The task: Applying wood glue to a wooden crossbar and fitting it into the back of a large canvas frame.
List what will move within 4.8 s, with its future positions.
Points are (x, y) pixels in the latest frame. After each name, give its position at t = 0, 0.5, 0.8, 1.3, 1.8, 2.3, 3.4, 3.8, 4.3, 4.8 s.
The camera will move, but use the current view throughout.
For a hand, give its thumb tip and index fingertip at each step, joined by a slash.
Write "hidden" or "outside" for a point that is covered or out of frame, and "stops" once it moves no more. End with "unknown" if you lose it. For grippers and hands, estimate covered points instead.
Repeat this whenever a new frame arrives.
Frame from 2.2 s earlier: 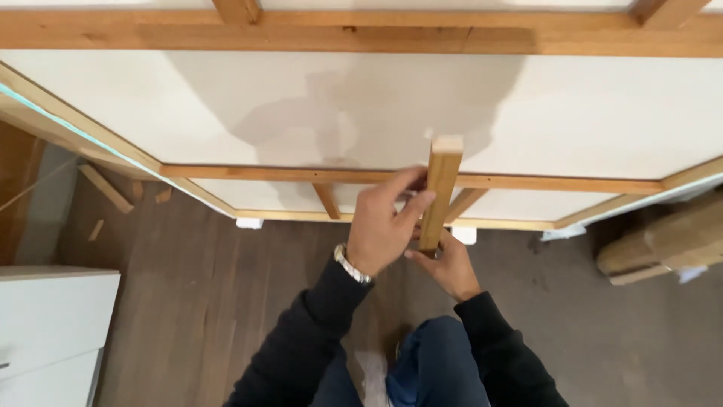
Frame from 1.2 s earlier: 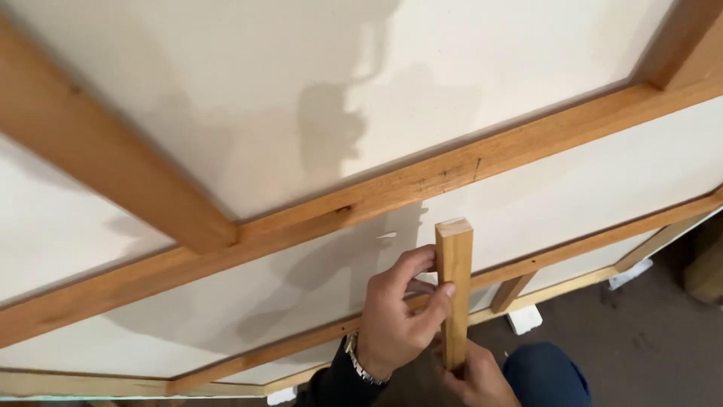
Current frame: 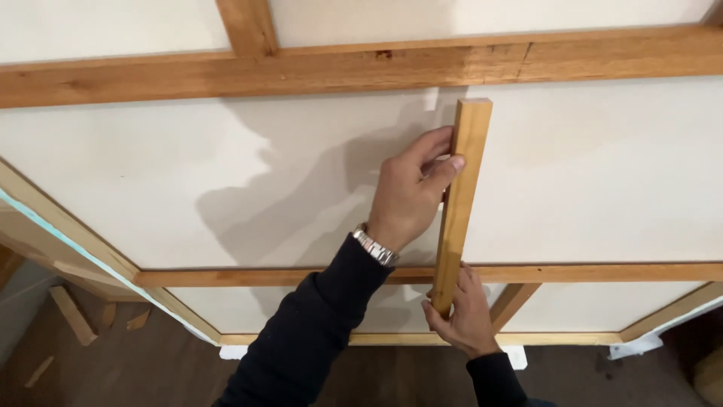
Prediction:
short wooden crossbar: (459, 207) (458, 200) (457, 197) (457, 193) (458, 192) (457, 192) (467, 166) (469, 168) (469, 171) (466, 178)
left hand: (461, 160)/(456, 130) (458, 150)/(454, 124) (459, 148)/(454, 121) (459, 145)/(452, 117) (460, 145)/(453, 116) (460, 145)/(453, 115) (447, 175)/(443, 144) (426, 297)/(422, 258) (434, 286)/(427, 258) (435, 282)/(429, 257)
right hand: (426, 303)/(434, 293) (426, 290)/(438, 283) (426, 288)/(436, 286) (425, 283)/(434, 283) (425, 284)/(432, 281) (424, 283)/(432, 282) (428, 268)/(434, 268) (430, 259)/(440, 248) (428, 257)/(437, 245) (441, 286)/(446, 257)

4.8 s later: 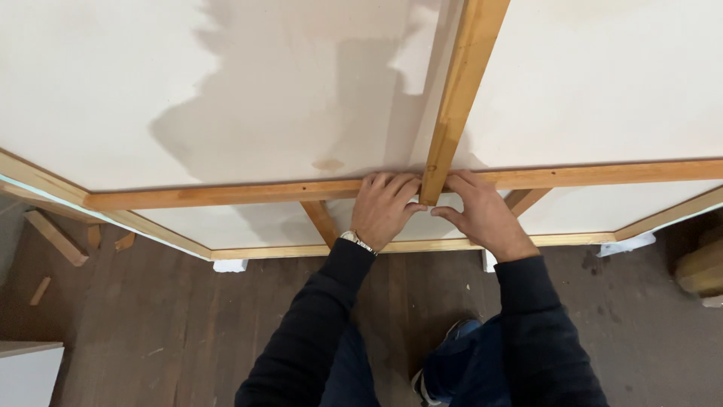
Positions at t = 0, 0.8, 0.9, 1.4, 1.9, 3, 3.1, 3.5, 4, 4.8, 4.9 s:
short wooden crossbar: (460, 90) (453, 90) (454, 90) (460, 90) (467, 98) (434, 116) (429, 125) (414, 144) (407, 120) (426, 63) (424, 65)
left hand: (425, 210)/(419, 184) (426, 202)/(417, 181) (427, 204)/(418, 182) (429, 206)/(421, 181) (431, 195)/(421, 173) (400, 182)/(403, 150) (398, 176)/(399, 145) (392, 158)/(395, 138) (391, 158)/(392, 140) (400, 203)/(397, 188) (400, 204)/(398, 189)
right hand: (432, 213)/(437, 183) (433, 201)/(439, 187) (434, 202)/(440, 187) (438, 202)/(445, 188) (446, 199)/(446, 187) (442, 180)/(437, 164) (438, 176)/(433, 161) (430, 165)/(428, 154) (415, 166)/(417, 154) (416, 203)/(420, 190) (417, 203)/(419, 192)

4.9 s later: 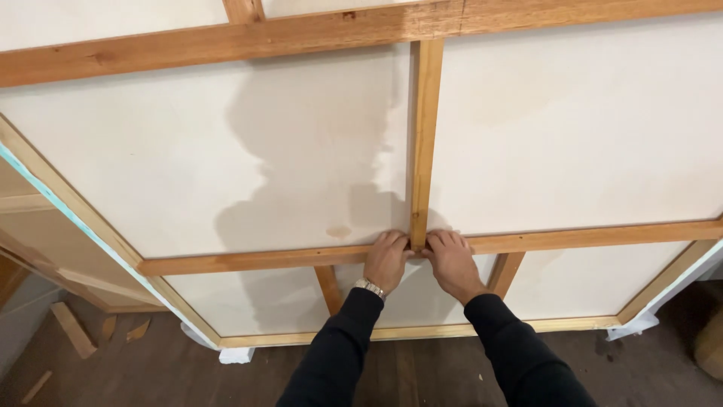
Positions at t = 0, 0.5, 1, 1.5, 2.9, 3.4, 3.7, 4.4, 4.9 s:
short wooden crossbar: (425, 142) (424, 138) (421, 136) (425, 165) (444, 166) stops
left hand: (411, 253)/(408, 241) (412, 251)/(407, 245) (410, 250)/(407, 242) (404, 231)/(411, 218) (411, 295)/(418, 273) (426, 364)/(428, 342) (427, 379)/(430, 357) (423, 356)/(423, 334) (421, 352)/(420, 328)
right hand: (425, 251)/(427, 242) (426, 249)/(427, 238) (422, 251)/(424, 239) (437, 232)/(429, 221) (438, 252)/(443, 244) (414, 241)/(411, 232) (429, 247)/(427, 237) (438, 251)/(451, 214) (427, 269)/(419, 222)

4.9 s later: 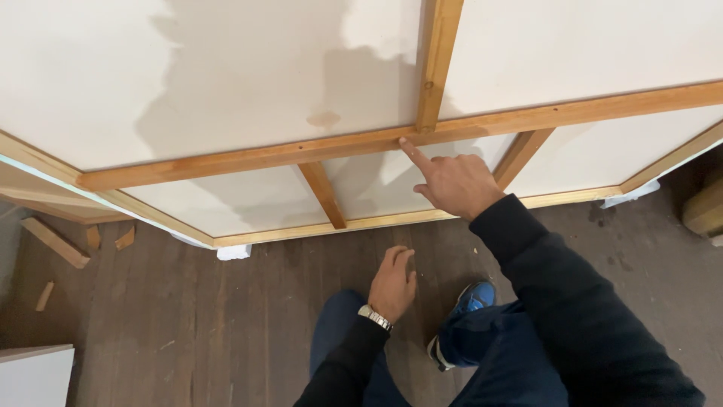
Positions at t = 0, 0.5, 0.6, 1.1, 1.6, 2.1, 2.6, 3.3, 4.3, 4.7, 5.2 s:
left hand: (412, 275)/(411, 251) (405, 276)/(402, 253) (406, 275)/(403, 253) (411, 248)/(408, 235) (360, 239)/(407, 227) (396, 240)/(390, 238) (363, 198)/(371, 193) outside (370, 236)/(375, 236) (363, 230)/(373, 235) (309, 190)/(337, 222)
right hand: (417, 191)/(406, 137) (441, 195)/(443, 136) (436, 193)/(428, 135) (444, 175)/(454, 155) (593, 259)/(479, 248) (444, 274)/(456, 243) (424, 253)/(436, 249) (412, 233)/(419, 251) (416, 241)/(439, 244) (430, 243)/(455, 248) (432, 242)/(456, 249)

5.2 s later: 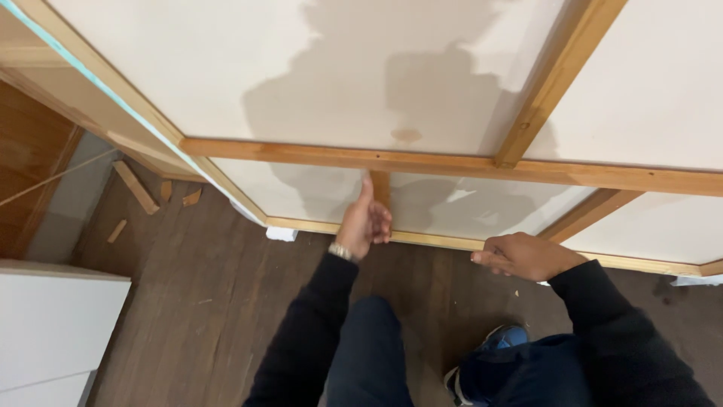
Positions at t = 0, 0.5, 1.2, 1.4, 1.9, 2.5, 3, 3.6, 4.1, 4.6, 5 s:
left hand: (363, 180)/(382, 216) (379, 255)/(394, 290) (408, 318)/(426, 342) (409, 317)/(427, 340) (406, 316)/(424, 338) (407, 317)/(424, 338) (406, 317)/(423, 337) (399, 314)/(415, 333) (379, 323)/(392, 342) (380, 325)/(393, 345) (385, 294)/(414, 296)
right hand: (473, 256)/(493, 269) (474, 169)/(452, 255) (415, 144)/(405, 198) (410, 144)/(399, 198) (413, 190)/(415, 200) (413, 191)/(408, 152) (397, 196)/(401, 150) (608, 189)/(492, 215) (664, 184)/(655, 219) (640, 197)/(694, 208) (611, 233)/(610, 222)

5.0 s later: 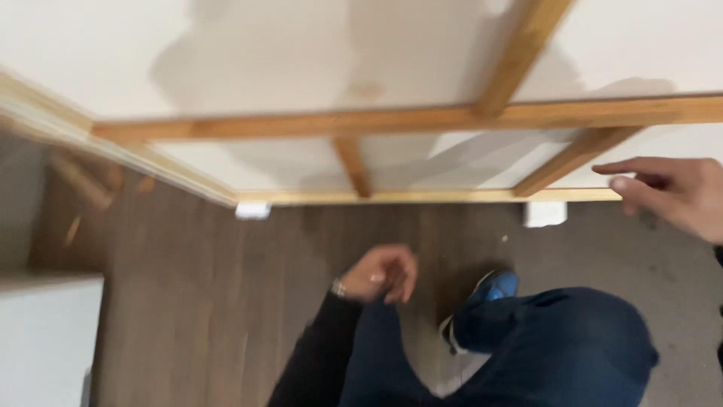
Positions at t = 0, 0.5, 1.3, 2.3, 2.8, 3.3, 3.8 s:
left hand: (376, 276)/(407, 273) (429, 258)/(462, 236) (412, 270)/(401, 244) (419, 297)/(409, 268) (418, 241)/(414, 244) (433, 164)/(444, 160) (441, 198)/(430, 162)
right hand: (610, 182)/(607, 169) (442, 319)/(432, 231) (599, 182)/(624, 140) (604, 165)/(631, 104) (499, 167)/(514, 174) (506, 158)/(498, 127) outside

